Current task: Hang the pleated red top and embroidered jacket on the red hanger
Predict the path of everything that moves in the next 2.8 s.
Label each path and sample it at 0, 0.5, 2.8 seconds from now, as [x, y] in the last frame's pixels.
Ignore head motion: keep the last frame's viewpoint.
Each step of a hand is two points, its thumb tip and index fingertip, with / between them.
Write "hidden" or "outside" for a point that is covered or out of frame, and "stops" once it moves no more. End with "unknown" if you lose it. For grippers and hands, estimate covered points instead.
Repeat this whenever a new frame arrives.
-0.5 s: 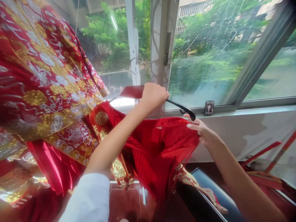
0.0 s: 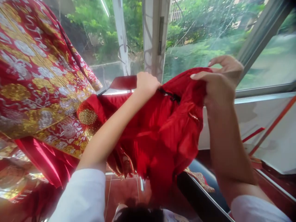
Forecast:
pleated red top: [153, 133] [136, 142] [133, 130]
right hand: [196, 74]/[207, 67] [163, 99]/[165, 93] [170, 107]/[170, 103]

